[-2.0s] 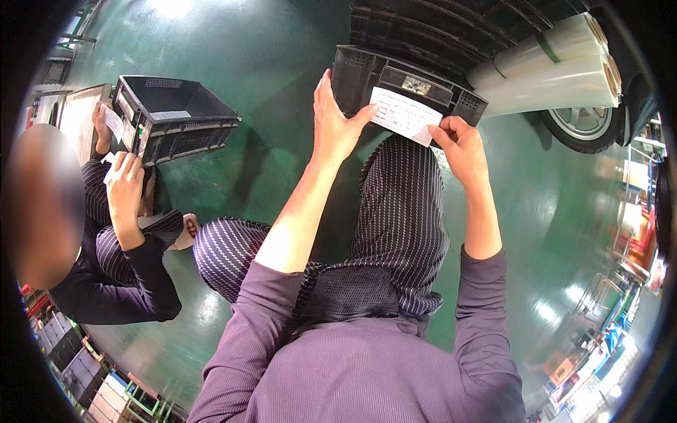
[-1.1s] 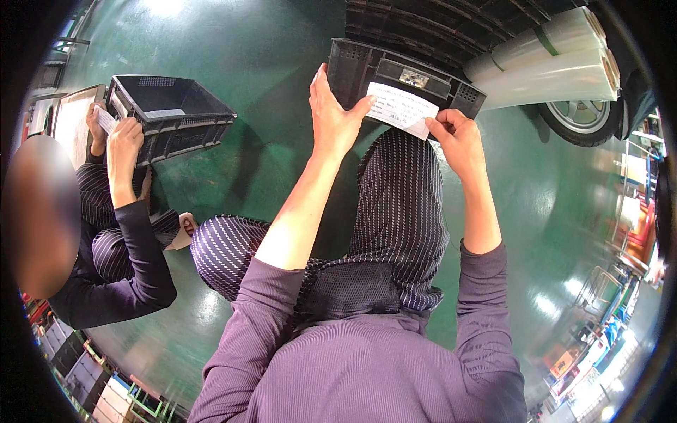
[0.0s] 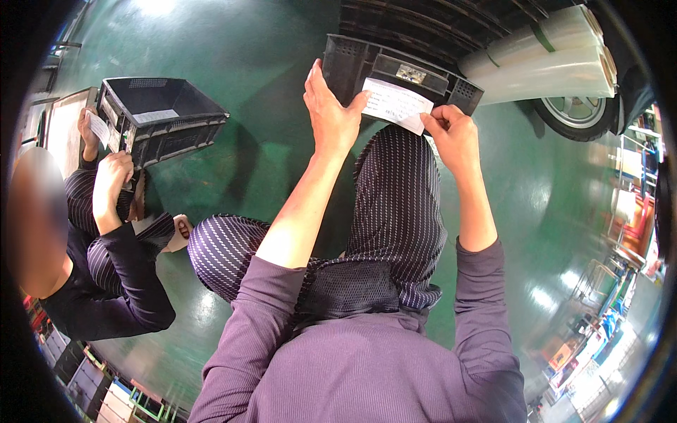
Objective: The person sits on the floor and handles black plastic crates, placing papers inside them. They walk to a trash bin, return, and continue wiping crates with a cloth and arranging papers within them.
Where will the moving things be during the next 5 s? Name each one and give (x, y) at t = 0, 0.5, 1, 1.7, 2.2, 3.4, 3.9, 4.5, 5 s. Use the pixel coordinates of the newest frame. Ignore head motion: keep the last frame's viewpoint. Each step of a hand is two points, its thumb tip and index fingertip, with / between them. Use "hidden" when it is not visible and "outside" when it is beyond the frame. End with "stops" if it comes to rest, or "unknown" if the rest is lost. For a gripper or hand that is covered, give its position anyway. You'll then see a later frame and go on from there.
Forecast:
black plastic crate: (402, 77) (402, 78) (404, 82) (403, 83) (402, 81) (403, 71) (346, 114) (274, 105) (265, 103)
white printed label: (397, 105) (395, 105) (395, 105) (398, 106) (401, 100) (392, 91) (356, 144) hidden hidden
left hand: (366, 95)/(316, 62) (367, 95)/(317, 63) (368, 99)/(323, 64) (367, 97)/(322, 64) (362, 91)/(319, 60) (370, 104)/(319, 52) (328, 150)/(302, 103) (238, 146)/(239, 137) (237, 155)/(228, 145)
right hand: (425, 117)/(432, 120) (424, 117)/(431, 120) (423, 113)/(434, 121) (433, 116)/(442, 124) (354, 136)/(375, 96) (410, 129)/(405, 91) (377, 141)/(375, 102) (296, 164)/(290, 150) (273, 157)/(270, 144)

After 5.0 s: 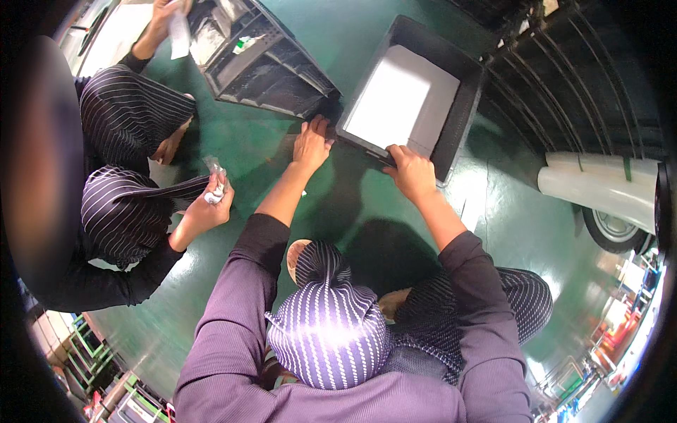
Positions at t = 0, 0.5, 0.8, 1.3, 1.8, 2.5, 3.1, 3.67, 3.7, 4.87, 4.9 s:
blank white paper sheet: (469, 215) (468, 216) (470, 214) (486, 187) (508, 101) (502, 55) outside (544, 179) (543, 179) (541, 169) (542, 171)
small metal blade: hidden (299, 194) (296, 197) (270, 185) (287, 172) hidden hidden (309, 158) (309, 156) hidden hidden
left hand: (329, 140)/(323, 123) (303, 191)/(301, 186) (302, 198)/(297, 195) (283, 178)/(279, 168) (278, 163)/(288, 160) (304, 182)/(306, 173) (305, 185)/(312, 186) (314, 157)/(310, 148) (314, 157)/(310, 147) (303, 206)/(301, 202) (302, 203)/(299, 198)
right hand: (388, 166)/(393, 149) (467, 208)/(483, 211) (466, 207)/(478, 209) (490, 186)/(497, 192) (506, 106)/(513, 97) (375, 60)/(356, 37) outside (547, 179)/(551, 141) (546, 179)/(550, 141) (545, 168)/(546, 134) (546, 169)/(548, 135)

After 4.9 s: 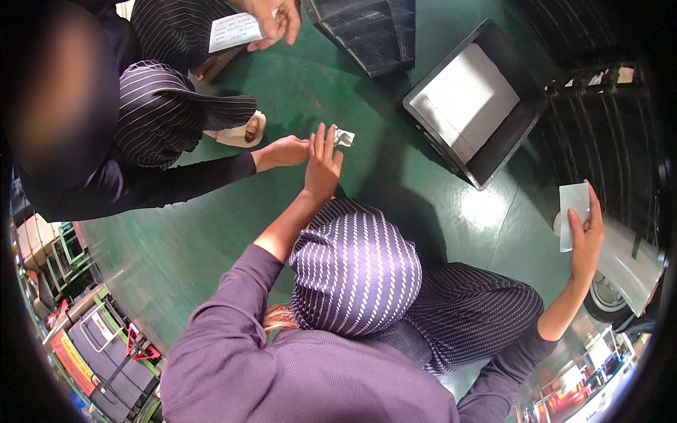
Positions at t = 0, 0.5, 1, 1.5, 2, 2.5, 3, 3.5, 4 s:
crumpled paper scraps: (344, 137) (351, 142) (614, 174) hidden hidden hidden hidden hidden hidden
left hand: (338, 158)/(337, 152) (349, 144)/(342, 121) (612, 142)/(629, 113) unknown

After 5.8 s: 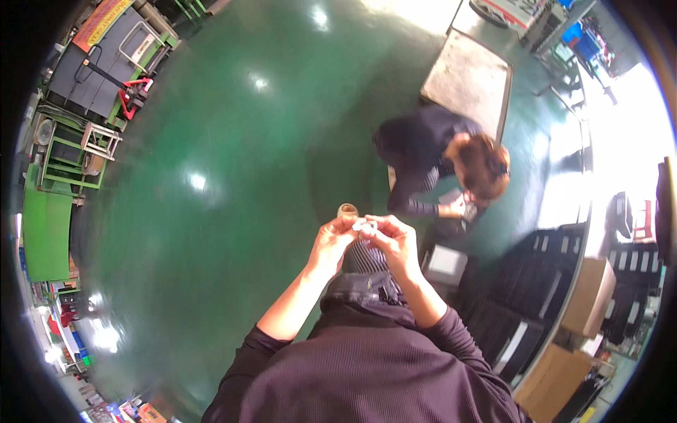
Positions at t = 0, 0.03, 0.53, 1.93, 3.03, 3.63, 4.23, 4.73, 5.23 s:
crumpled paper scraps: (365, 225) (358, 204) (298, 4) outside outside outside outside (586, 32) (603, 63)
left hand: (358, 224)/(362, 218) (354, 208)/(358, 202) (292, 6)/(299, 7) outside outside outside outside (566, 21)/(565, 20) (586, 43)/(584, 42)
right hand: (366, 225)/(368, 217) (362, 207)/(363, 202) (302, 2)/outside outside outside outside outside (571, 29)/(570, 29) (603, 63)/(603, 64)

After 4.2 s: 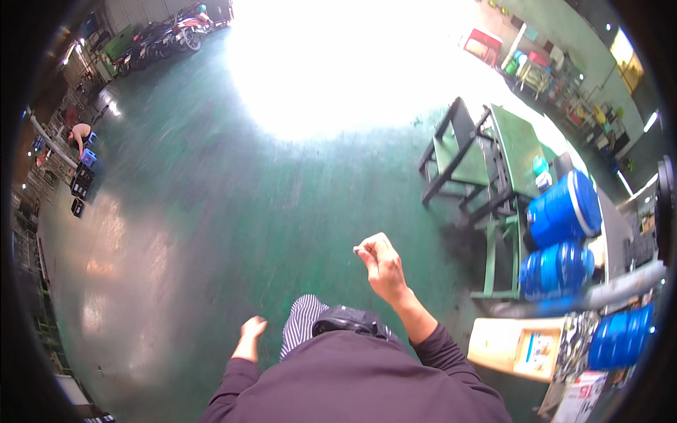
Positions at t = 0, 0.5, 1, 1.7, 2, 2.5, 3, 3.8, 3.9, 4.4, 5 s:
crumpled paper scraps: (358, 250) (375, 99) (377, 64) (361, 20) (356, 9) (337, 1) outside outside outside outside outside
left hand: (266, 323)/(262, 323) (279, 156)/(277, 162) (307, 88)/(306, 93) (327, 22)/(327, 23) (307, 30)/(307, 31) (308, 9)/(308, 11) (296, 14)/(296, 15) (276, 3)/(276, 4) (275, 4)/(275, 5) (258, 2)/(258, 3) outside
right hand: (361, 252)/(365, 250) (397, 191)/(399, 196) (377, 63)/(380, 65) (377, 46)/(380, 48) (356, 8)/(356, 9) (348, 18)/(350, 18) outside outside outside outside outside

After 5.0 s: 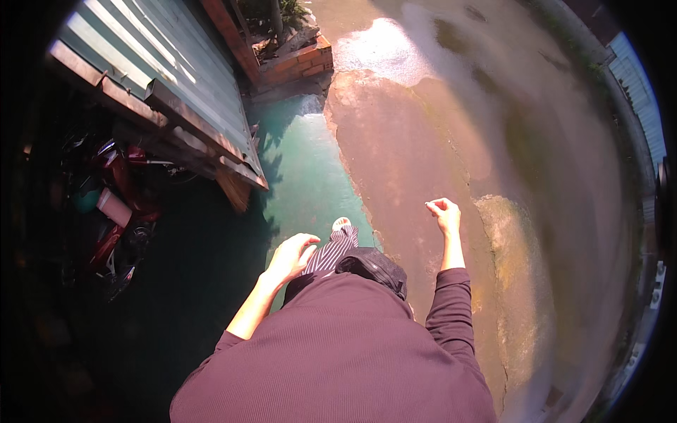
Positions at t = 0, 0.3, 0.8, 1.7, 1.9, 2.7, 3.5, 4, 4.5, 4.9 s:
crumpled paper scraps: (428, 204) (431, 95) (421, 11) outside outside outside hidden hidden hidden hidden
left hand: (313, 248)/(315, 241) (385, 76)/(390, 69) (358, 7)/(358, 8) outside outside outside outside outside (393, 13)/(392, 15) (433, 62)/(432, 66)
right hand: (425, 207)/(429, 208) (437, 219)/(436, 217) (419, 11)/(422, 13) outside outside outside outside outside (342, 23)/(343, 26) (347, 60)/(344, 62)

